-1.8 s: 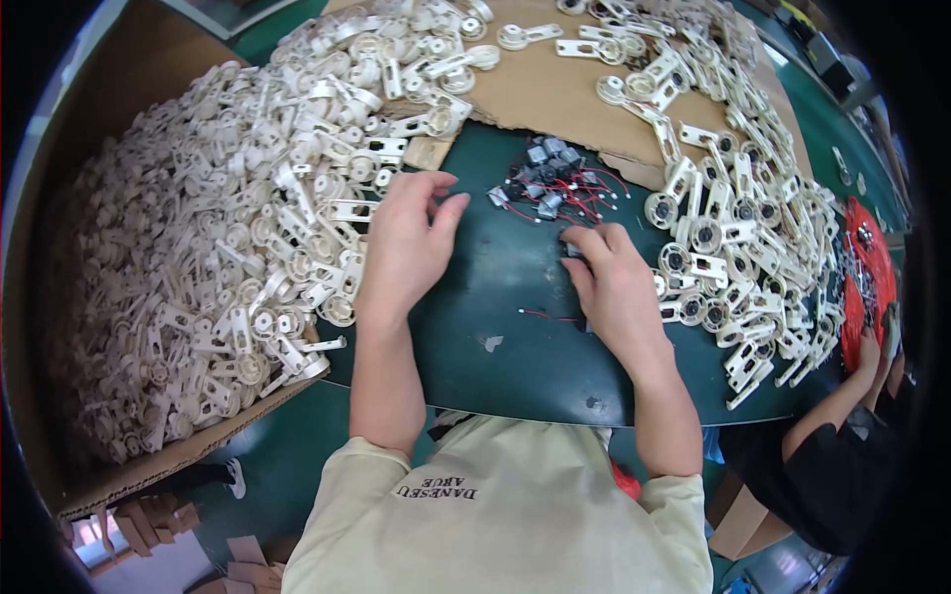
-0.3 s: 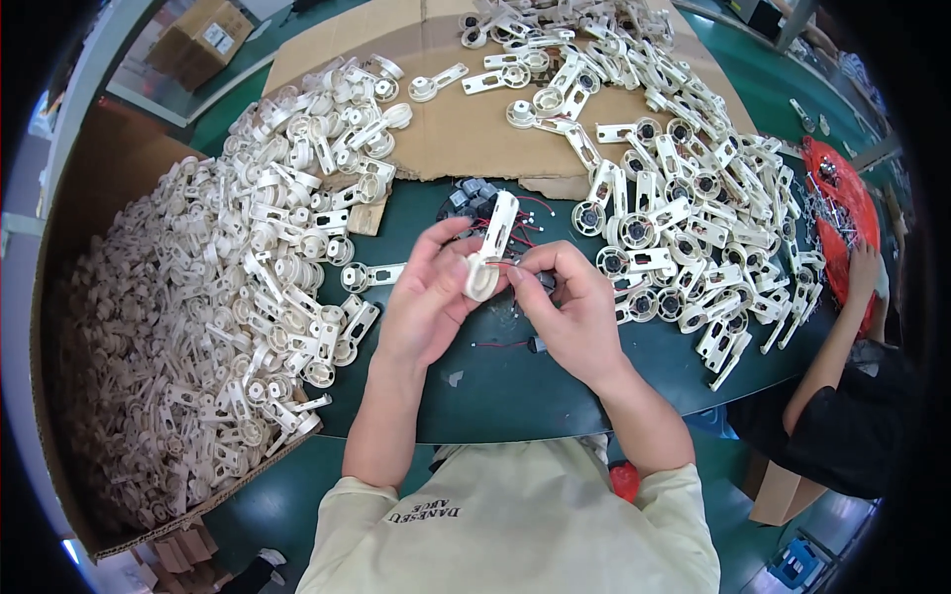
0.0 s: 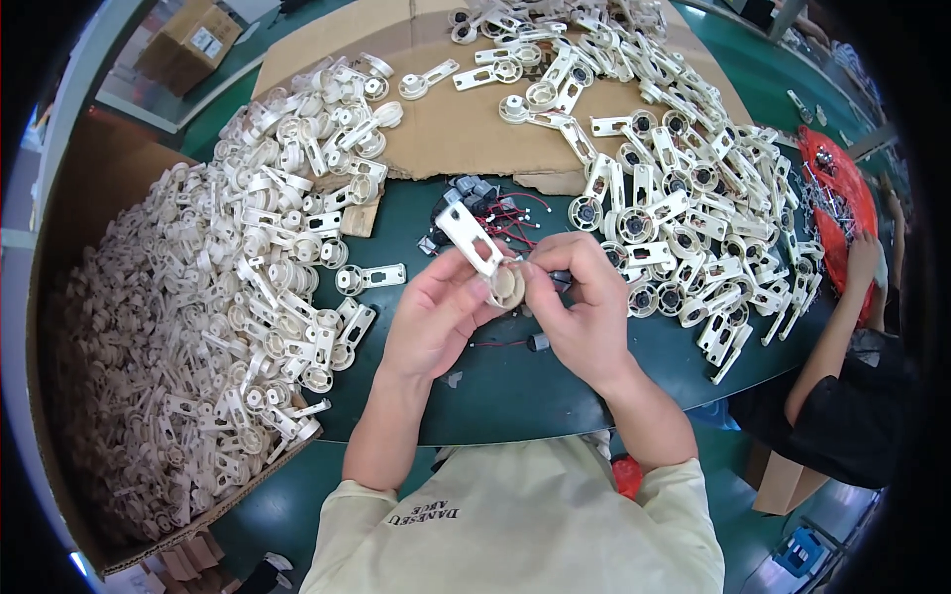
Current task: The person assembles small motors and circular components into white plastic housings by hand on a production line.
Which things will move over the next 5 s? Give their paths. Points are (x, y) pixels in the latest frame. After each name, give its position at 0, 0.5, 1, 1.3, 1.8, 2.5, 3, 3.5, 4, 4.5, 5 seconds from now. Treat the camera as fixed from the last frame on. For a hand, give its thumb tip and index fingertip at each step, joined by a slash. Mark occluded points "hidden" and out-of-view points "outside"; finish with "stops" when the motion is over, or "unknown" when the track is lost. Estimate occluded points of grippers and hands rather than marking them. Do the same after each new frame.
white plastic housing: (481, 257) (479, 254) (459, 245) (453, 242) (486, 252) (475, 253) (474, 248) (487, 239) (511, 243) (502, 238) (499, 247)
small motor with wires: (559, 279) (554, 291) (532, 281) (526, 287) (519, 272) (499, 280) (495, 277) (511, 267) (515, 274) (514, 273) (508, 282)
left hand: (479, 282)/(490, 240) (470, 275)/(479, 242) (451, 265)/(456, 245) (441, 261)/(450, 240) (488, 282)/(486, 241) (501, 288)/(499, 236) (493, 281)/(495, 245) (503, 282)/(493, 242) (512, 289)/(503, 255) (506, 285)/(500, 250) (516, 294)/(493, 271)
right hand: (524, 270)/(537, 268) (518, 280)/(527, 274) (513, 299)/(517, 270) (512, 298)/(511, 270) (515, 290)/(518, 253) (521, 277)/(519, 247) (515, 279)/(520, 260) (521, 263)/(520, 248) (517, 271)/(518, 251) (521, 271)/(515, 252) (510, 283)/(511, 259)

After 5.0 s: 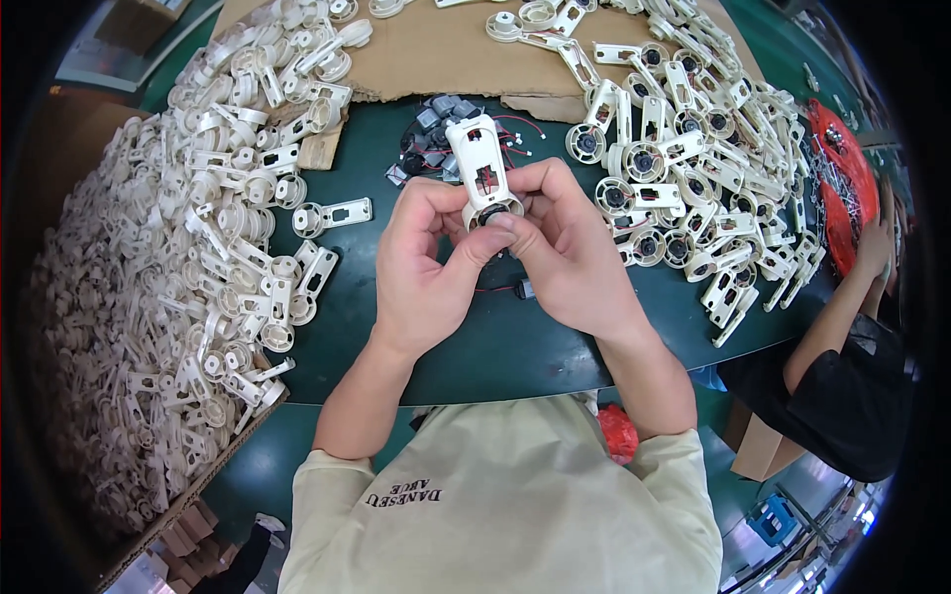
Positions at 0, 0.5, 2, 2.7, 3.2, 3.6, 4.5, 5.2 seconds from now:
white plastic housing: (484, 175) (680, 79) hidden hidden hidden hidden hidden hidden
white plastic housing: (330, 215) (328, 216) (428, 166) (381, 144) (389, 143) (404, 154) (457, 188) (446, 172)
small motor with wires: hidden (484, 202) (516, 205) (513, 327) stops
small motor with wires: hidden (502, 197) hidden (506, 197) (513, 207) (500, 242) (488, 234) (509, 195)
left hand: (505, 232)/(476, 204) (340, 212)/(313, 181) (417, 204)/(434, 154) (377, 173)/(382, 146) (390, 172)/(392, 147) (392, 185)/(413, 155) (440, 221)/(442, 161) (440, 205)/(433, 150)
right hand: (497, 219)/(498, 190) (635, 127)/(671, 90) (511, 211)/(510, 192) (515, 198)/(516, 186) (520, 219)/(506, 192) (507, 248)/(489, 225) (492, 254)/(490, 216) (504, 218)/(502, 175)

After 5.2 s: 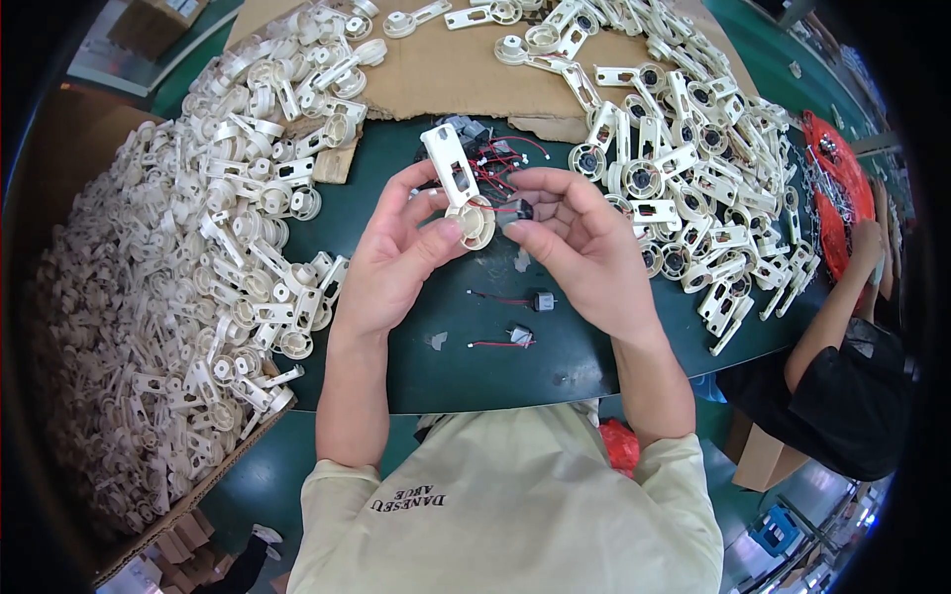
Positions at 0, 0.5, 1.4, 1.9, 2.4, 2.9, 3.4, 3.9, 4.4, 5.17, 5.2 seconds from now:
white plastic housing: (459, 189) (473, 181) (477, 178) (495, 192) (475, 182) hidden hidden hidden hidden hidden hidden
small motor with wires: (519, 211) (498, 215) (495, 214) (506, 231) (496, 217) hidden hidden hidden hidden hidden hidden
white plastic housing: hidden (329, 292) (329, 292) (329, 292) (329, 292) (329, 292) (329, 292) (394, 315) (404, 280) (419, 163) (420, 164)
small motor with wires: hidden hidden hidden hidden hidden hidden (504, 178) (536, 159) (572, 165) (506, 232) (507, 231)
left hand: (454, 220)/(447, 168) (474, 223)/(484, 180) (486, 233)/(483, 188) (510, 243)/(493, 223) (426, 210)/(427, 181) (375, 214)/(363, 205) (353, 307)/(329, 281) (416, 373)/(390, 326) (421, 297)/(399, 262) (398, 190)/(426, 155) (402, 192)/(428, 155)
right hand: (513, 233)/(511, 193) (506, 232)/(511, 199) (518, 217)/(511, 192) (510, 235)/(512, 210) (532, 228)/(524, 190) (514, 209)/(513, 190) (491, 208)/(480, 182) (539, 162)/(527, 139) (580, 160)/(564, 147) (495, 250)/(510, 218) (494, 249)/(508, 217)

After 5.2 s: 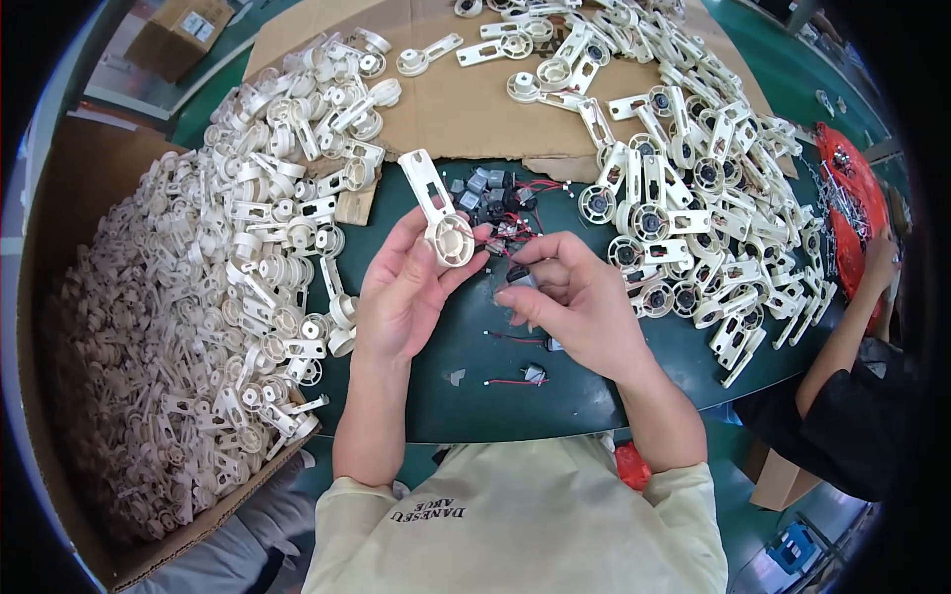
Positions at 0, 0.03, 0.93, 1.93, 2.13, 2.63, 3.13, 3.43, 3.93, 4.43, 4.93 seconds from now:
white plastic housing: (437, 209) (438, 210) (461, 218) (509, 236) (505, 232) (497, 229) (498, 229) (499, 228) (473, 241) (472, 243) (480, 242)
small motor with wires: (520, 279) (520, 278) (533, 262) (519, 283) (515, 280) (504, 274) (506, 272) (500, 273) (490, 274) (489, 277) (496, 279)
left hand: (416, 242)/(443, 204) (420, 244)/(445, 203) (452, 253)/(455, 224) (480, 272)/(479, 219) (478, 270)/(482, 222) (472, 266)/(491, 240) (471, 265)/(496, 246) (477, 268)/(500, 244) (491, 280)/(487, 248) stops
right hand: (509, 297)/(524, 265) (507, 297)/(522, 264) (533, 281)/(533, 241) (520, 296)/(513, 269) (519, 294)/(515, 265) (517, 292)/(503, 263) (527, 294)/(506, 262) (522, 293)/(501, 257) (519, 280)/(511, 246) stops

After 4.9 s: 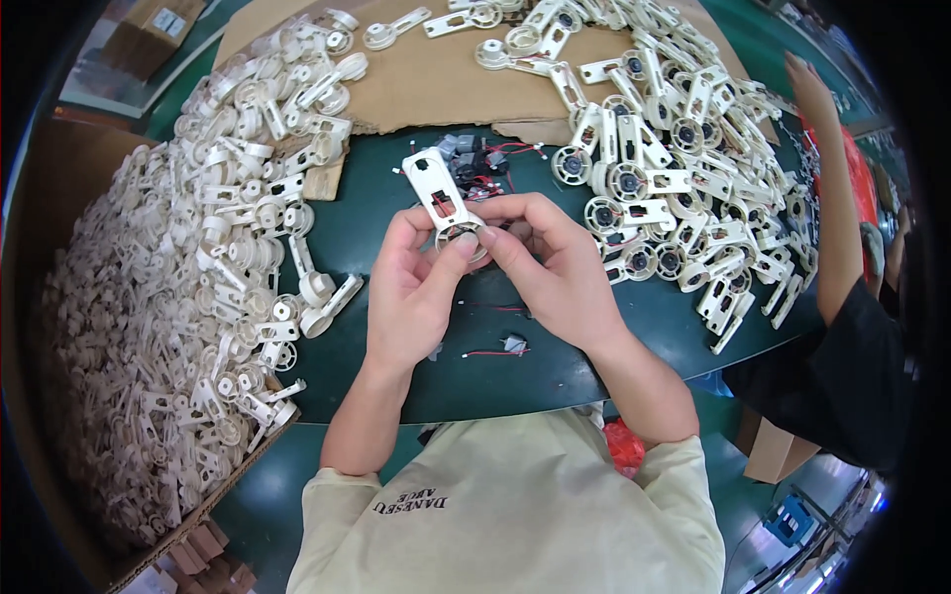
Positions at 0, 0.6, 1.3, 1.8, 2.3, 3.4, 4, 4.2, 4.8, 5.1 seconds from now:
white plastic housing: (447, 205) (473, 207) hidden hidden hidden hidden hidden hidden hidden hidden
small motor with wires: (465, 241) (488, 240) hidden hidden hidden hidden hidden hidden hidden hidden
white plastic housing: (309, 272) (309, 272) (323, 264) (375, 232) (385, 215) (413, 172) (383, 168) (399, 166) (383, 192) (399, 188)
small motor with wires: hidden hidden hidden hidden hidden (497, 214) (518, 229) (538, 240) (494, 245) (494, 241)
white plastic housing: (331, 304) (331, 304) (341, 308) (396, 293) (390, 231) stops
left hand: (465, 241)/(457, 207) (490, 254)/(473, 214) (353, 307)/(340, 276) (373, 300)/(353, 274) (397, 249)/(365, 230) (430, 211)/(420, 177) (389, 193)/(400, 169) (390, 191)/(419, 156) (385, 189)/(417, 163) (394, 194)/(424, 158)
right hand: (488, 237)/(474, 210) (483, 239)/(487, 211) (560, 208)/(566, 183) (513, 239)/(513, 217) (514, 185)/(513, 170) (495, 255)/(483, 221) (515, 243)/(514, 210) (527, 242)/(527, 211) (495, 265)/(493, 228) (487, 259)/(493, 228)

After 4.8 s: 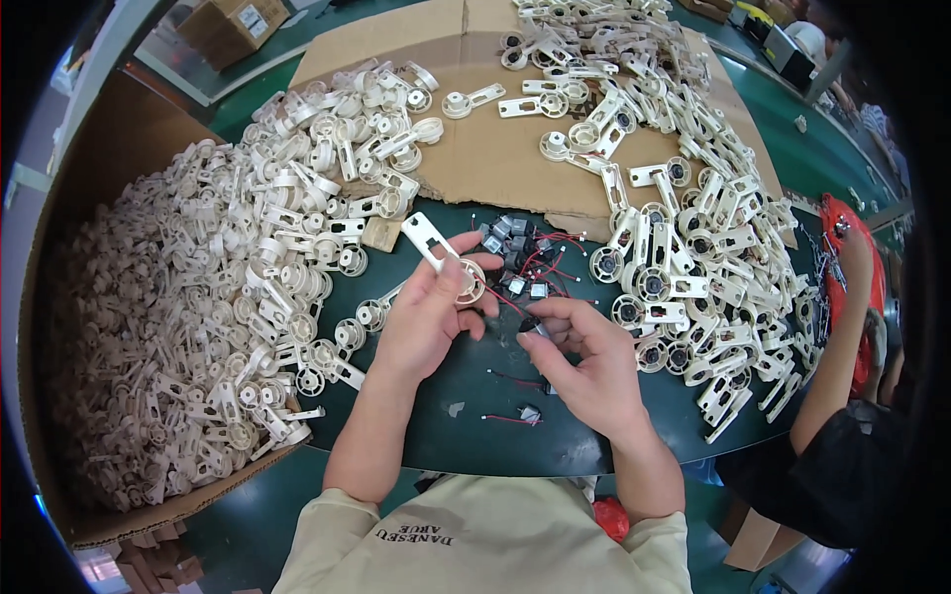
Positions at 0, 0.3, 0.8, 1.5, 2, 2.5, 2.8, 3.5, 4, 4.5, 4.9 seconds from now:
white plastic housing: (444, 260) (460, 261) (465, 257) (497, 274) (500, 273) (525, 287) (515, 279) (504, 269) (520, 274) (540, 281) (531, 271)
small motor with wires: (532, 327) (533, 324) (537, 324) (531, 317) (532, 316) (543, 312) (541, 308) (514, 301) (521, 309) (546, 313) (543, 304)
left hand: (448, 258)/(477, 239) (456, 267)/(484, 236) (456, 276)/(488, 250) (502, 302)/(500, 268) (511, 306)/(502, 263) (526, 323)/(520, 280) (522, 321)/(523, 283) (520, 313)/(523, 274) (519, 312)/(527, 282) (536, 331)/(536, 290) (527, 327)/(528, 287)
right hand: (529, 344)/(534, 312) (524, 338)/(534, 312) (526, 337)/(535, 310) (526, 339)/(537, 305) (530, 334)/(531, 301) (548, 326)/(547, 290) (540, 325)/(552, 287) (540, 326)/(552, 286) (537, 323)/(541, 287) (542, 311)/(550, 285) (545, 314)/(547, 284)

